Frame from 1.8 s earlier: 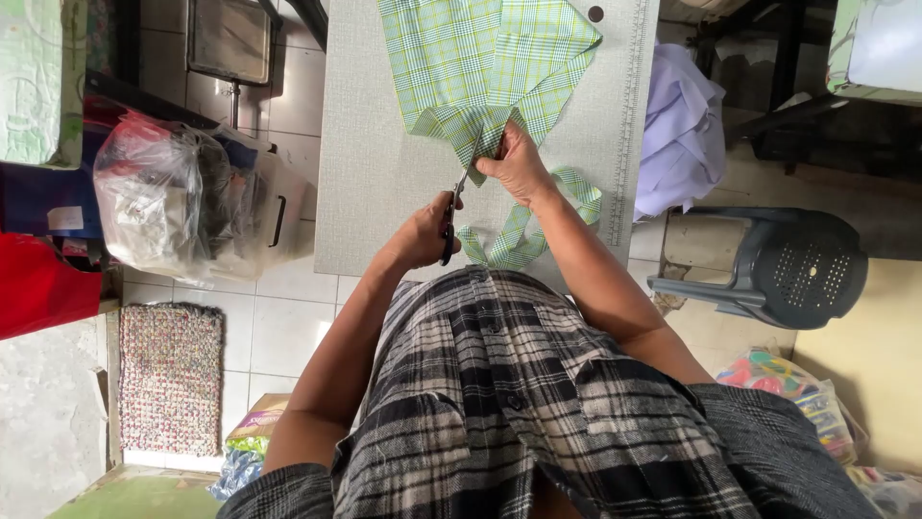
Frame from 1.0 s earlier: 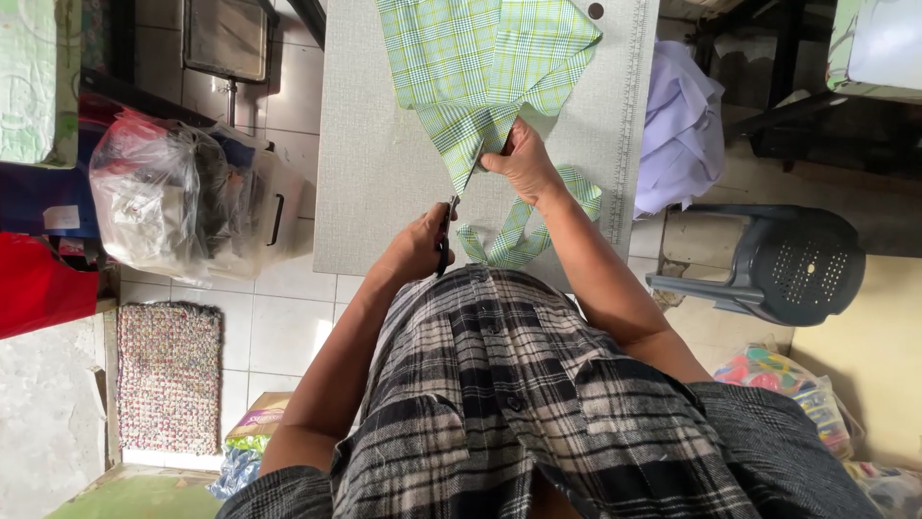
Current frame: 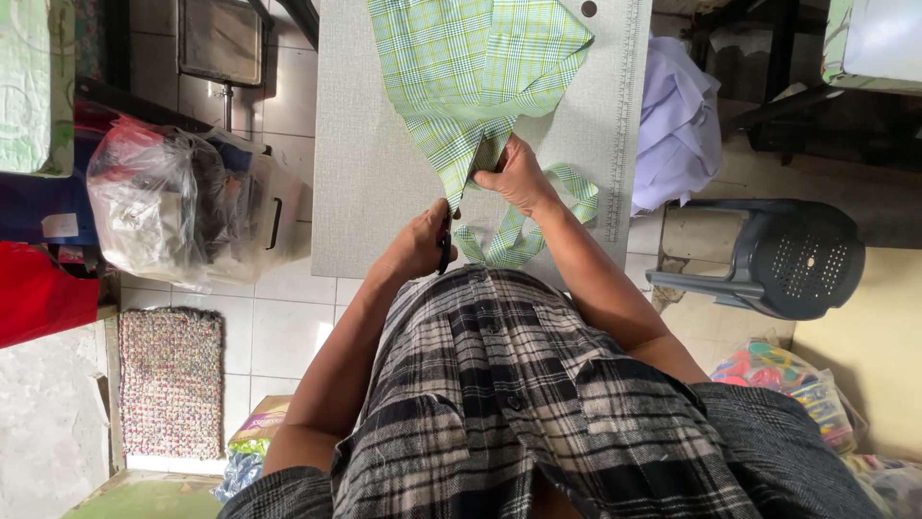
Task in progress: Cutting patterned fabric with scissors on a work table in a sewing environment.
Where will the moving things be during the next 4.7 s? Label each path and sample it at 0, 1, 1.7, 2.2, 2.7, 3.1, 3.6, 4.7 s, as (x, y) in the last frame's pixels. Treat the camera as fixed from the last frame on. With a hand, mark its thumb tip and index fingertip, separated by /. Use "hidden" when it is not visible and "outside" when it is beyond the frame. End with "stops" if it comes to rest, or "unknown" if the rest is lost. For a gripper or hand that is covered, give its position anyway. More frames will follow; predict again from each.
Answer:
green plaid fabric piece: (473, 69) (469, 74) (471, 80) (470, 86) (471, 87) (471, 89) (469, 94) (458, 100)
right hand: (466, 180)/(474, 144) (486, 175)/(492, 147) (495, 171)/(502, 143) (493, 174)/(499, 144) (492, 185)/(493, 154) (502, 161)/(507, 137) (500, 169)/(505, 149) (501, 152)/(510, 119)

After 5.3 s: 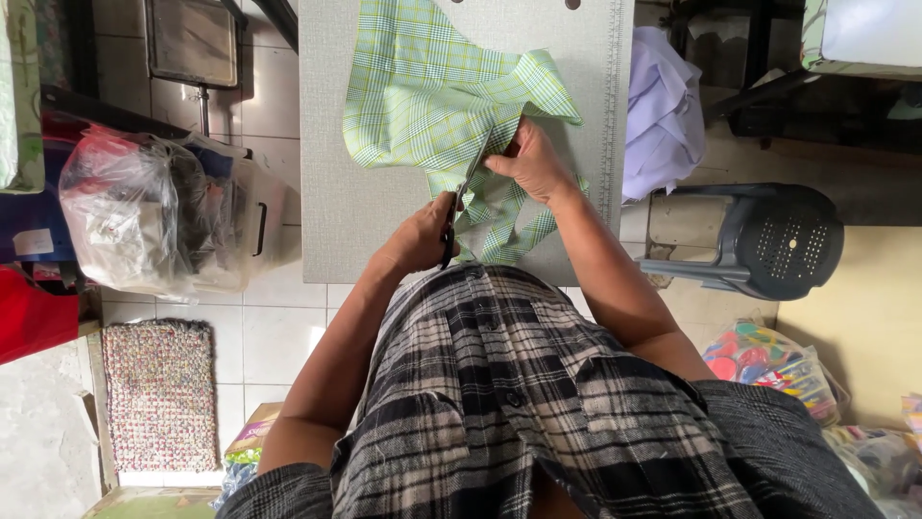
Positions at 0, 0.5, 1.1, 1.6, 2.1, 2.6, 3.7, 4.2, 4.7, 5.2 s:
black-handled scissors: (458, 195) (460, 193) (460, 196) (462, 196) (463, 195) (469, 193) (471, 189) (469, 191) (477, 183) (479, 184)
green plaid fabric piece: (439, 101) (438, 104) (438, 109) (439, 114) stops
left hand: (454, 250)/(459, 211) (451, 248)/(457, 214) (455, 252)/(452, 219) (459, 252)/(455, 219) (457, 248)/(454, 218) (461, 245)/(461, 209) (464, 247)/(467, 210) (460, 248)/(464, 212) (471, 243)/(470, 197) (472, 243)/(476, 202)
right hand: (480, 164)/(486, 124) (471, 170)/(479, 136) (490, 149)/(494, 111) (488, 156)/(491, 118) (499, 165)/(502, 142) (500, 148)/(507, 113) (489, 162)/(493, 131) (518, 129)/(513, 109) (507, 140)/(516, 105) (504, 147)/(514, 108)

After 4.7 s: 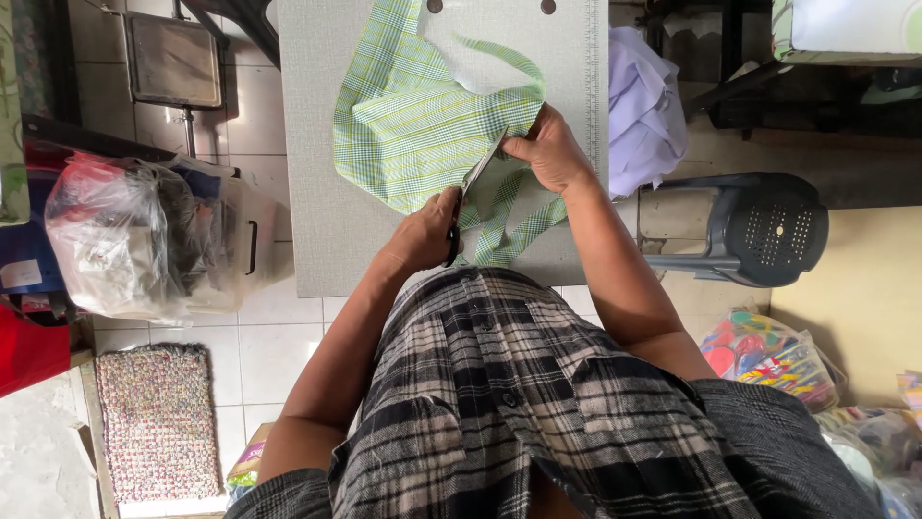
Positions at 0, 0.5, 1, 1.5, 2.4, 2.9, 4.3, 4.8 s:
black-handled scissors: (464, 189) (466, 190) (466, 193) (468, 208) (468, 191) (475, 176) stops
left hand: (462, 248)/(459, 203) (463, 248)/(464, 208) (463, 248)/(461, 213) (449, 244)/(458, 221) (454, 239)/(458, 208) (463, 211)/(468, 193) (468, 240)/(470, 203) (472, 230)/(473, 194)
right hand: (491, 145)/(497, 110) (489, 152)/(495, 113) (493, 148)/(505, 113) (521, 169)/(527, 169) (515, 136)/(540, 132) (513, 136)/(528, 96) (524, 115)/(537, 98) (514, 126)/(534, 96)

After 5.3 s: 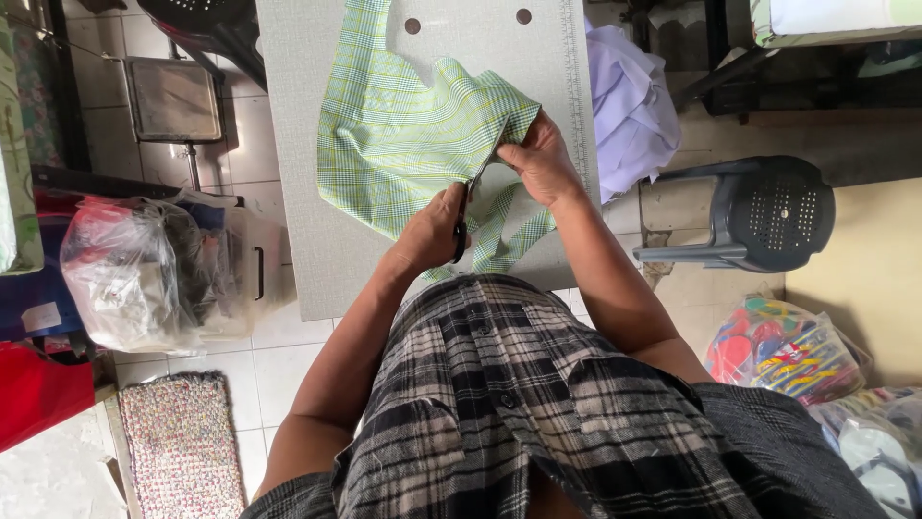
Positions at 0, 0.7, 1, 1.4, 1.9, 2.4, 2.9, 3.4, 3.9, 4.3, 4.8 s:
left hand: (471, 241)/(465, 202) (465, 233)/(465, 204) (458, 236)/(461, 210) (471, 241)/(468, 202) (470, 242)/(467, 204) (470, 242)/(469, 199) (466, 235)/(472, 205) (473, 222)/(470, 187) (476, 231)/(473, 188) stops
right hand: (488, 148)/(503, 112) (503, 132)/(507, 105) (502, 138)/(501, 111) (489, 145)/(494, 115) (497, 135)/(502, 109) (497, 151)/(494, 121) (514, 126)/(509, 101) (506, 134)/(498, 100) (506, 153)/(492, 113) (510, 155)/(489, 115) (503, 159)/(483, 119)

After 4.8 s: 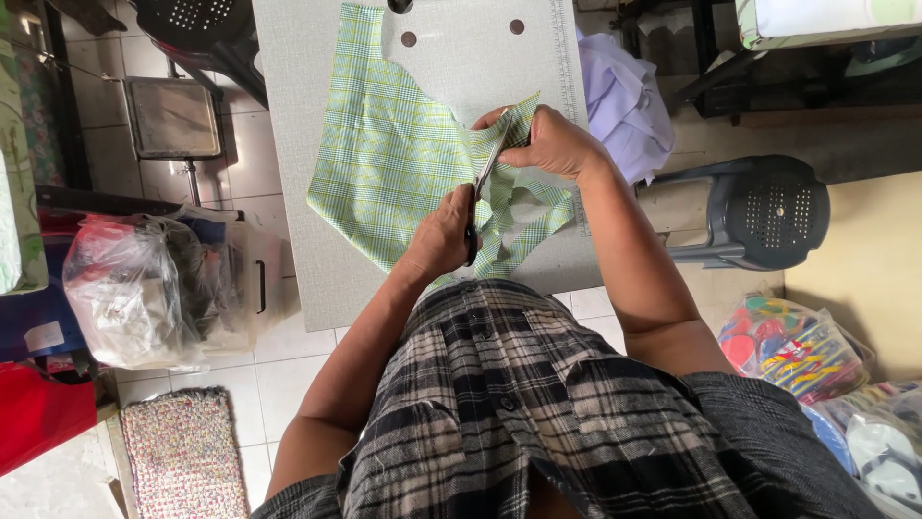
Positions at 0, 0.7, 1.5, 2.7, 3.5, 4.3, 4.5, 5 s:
black-handled scissors: (477, 186) (473, 183) (429, 170) (432, 165) (423, 150) (358, 154) (351, 151) (361, 138)
green plaid fabric piece: (396, 160) (389, 162) (406, 130) (406, 130) (406, 130) (425, 127) (422, 127) (440, 125)
green plaid fabric strips: (507, 239) (507, 239) (501, 248) outside hidden hidden hidden hidden
left hand: (480, 240)/(474, 201) (473, 237)/(472, 203) (415, 209)/(413, 174) (428, 196)/(419, 179) (457, 181)/(431, 159) (391, 198)/(362, 169) (384, 195)/(358, 167) (378, 191)/(365, 154)
right hand: (499, 166)/(478, 128) (497, 170)/(470, 141) (487, 255)/(499, 217) outside (459, 218)/(461, 180) (468, 238)/(485, 195) (474, 213)/(485, 205) (489, 185)/(495, 185)

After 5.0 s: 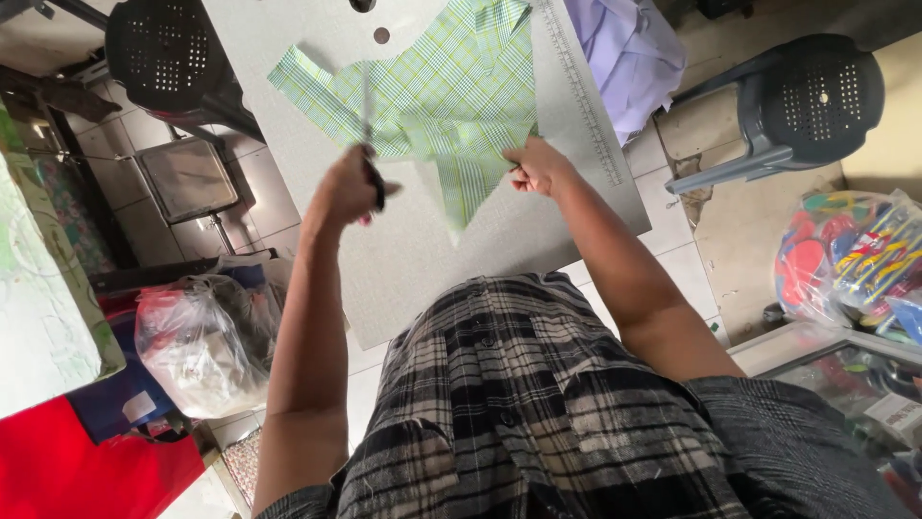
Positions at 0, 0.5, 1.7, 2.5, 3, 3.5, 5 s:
black-handled scissors: (367, 144) (434, 225) (493, 297) (491, 309) (498, 316) (497, 316) (504, 328)
green plaid fabric piece: (439, 108) (446, 128) (475, 167) (472, 179) (476, 187) (476, 196) (469, 201)
left hand: (398, 192)/(375, 159) (459, 253)/(447, 237) (515, 351)/(501, 321) (509, 362)/(497, 331) (520, 364)/(506, 335) (521, 362)/(501, 334) (525, 362)/(510, 336)
right hand: (504, 154)/(510, 152) (480, 231)/(491, 222) (495, 255)/(502, 230) (497, 266)/(502, 238) (500, 277)/(506, 250) (506, 283)/(510, 255) (512, 285)/(512, 255)

